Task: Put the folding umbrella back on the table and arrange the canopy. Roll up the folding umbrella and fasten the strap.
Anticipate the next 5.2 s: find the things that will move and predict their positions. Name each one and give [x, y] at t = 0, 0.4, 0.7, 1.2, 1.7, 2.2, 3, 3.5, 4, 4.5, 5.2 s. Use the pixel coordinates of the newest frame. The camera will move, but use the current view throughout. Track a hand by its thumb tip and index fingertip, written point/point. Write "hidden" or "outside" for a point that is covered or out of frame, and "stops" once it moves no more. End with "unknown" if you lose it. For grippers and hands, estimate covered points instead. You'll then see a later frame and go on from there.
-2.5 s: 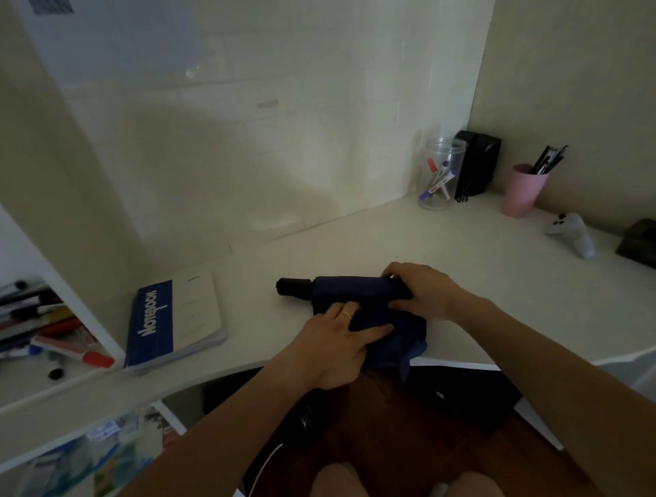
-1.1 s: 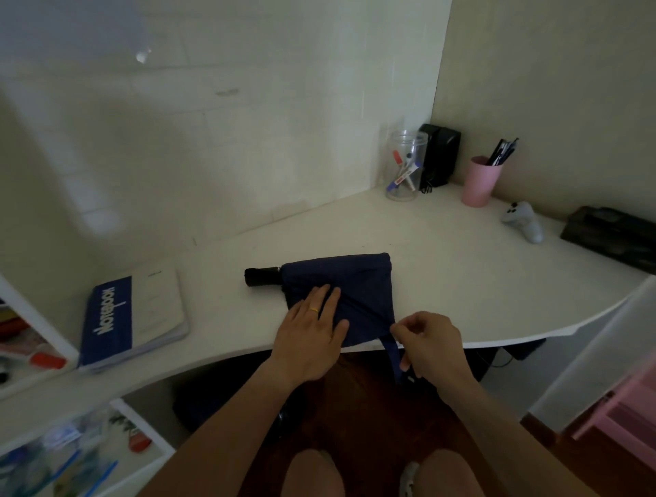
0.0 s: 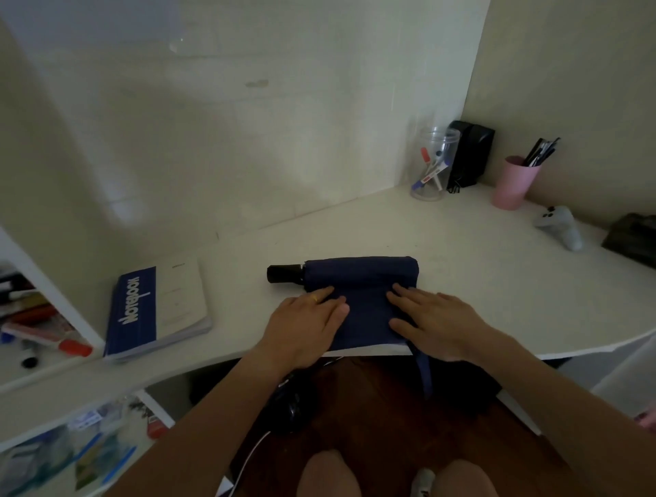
navy blue folding umbrella: [359, 288] [360, 286] [358, 284] [359, 297] [362, 298] [363, 297] [368, 309] [377, 304] [390, 313] [399, 325] [395, 322]
left hand: [344, 307]/[344, 294] [353, 325]/[351, 294] [352, 323]/[361, 294] [335, 286]/[337, 257] [337, 298]/[338, 281] [347, 301]/[349, 275] [371, 314]/[362, 298] [377, 318]/[365, 293] [384, 329]/[380, 308] [395, 337]/[386, 319] [398, 334]/[405, 290]
right hand: [390, 319]/[386, 291] [377, 258]/[381, 248] [386, 275]/[376, 265] [391, 288]/[386, 275] [395, 290]/[387, 274] [401, 291]/[386, 273] [403, 320]/[403, 302] [438, 369]/[429, 345] [419, 361]/[404, 351] [442, 349]/[434, 339] [441, 325]/[445, 315]

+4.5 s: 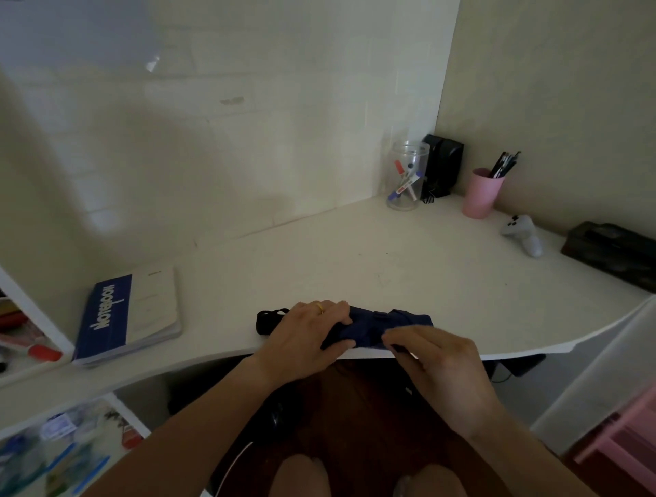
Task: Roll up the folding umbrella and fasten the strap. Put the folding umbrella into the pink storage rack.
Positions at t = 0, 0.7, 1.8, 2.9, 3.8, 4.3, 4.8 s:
navy blue folding umbrella: [357, 327] [356, 324] [358, 274] [364, 241] outside outside outside
left hand: [354, 338]/[346, 322] [357, 336]/[365, 294] [379, 285]/[356, 273] [424, 225]/[407, 236] [604, 453]/[582, 396] outside outside
right hand: [394, 349]/[387, 339] [396, 327]/[402, 317] [368, 275]/[365, 243] [413, 309]/[397, 320] outside outside outside

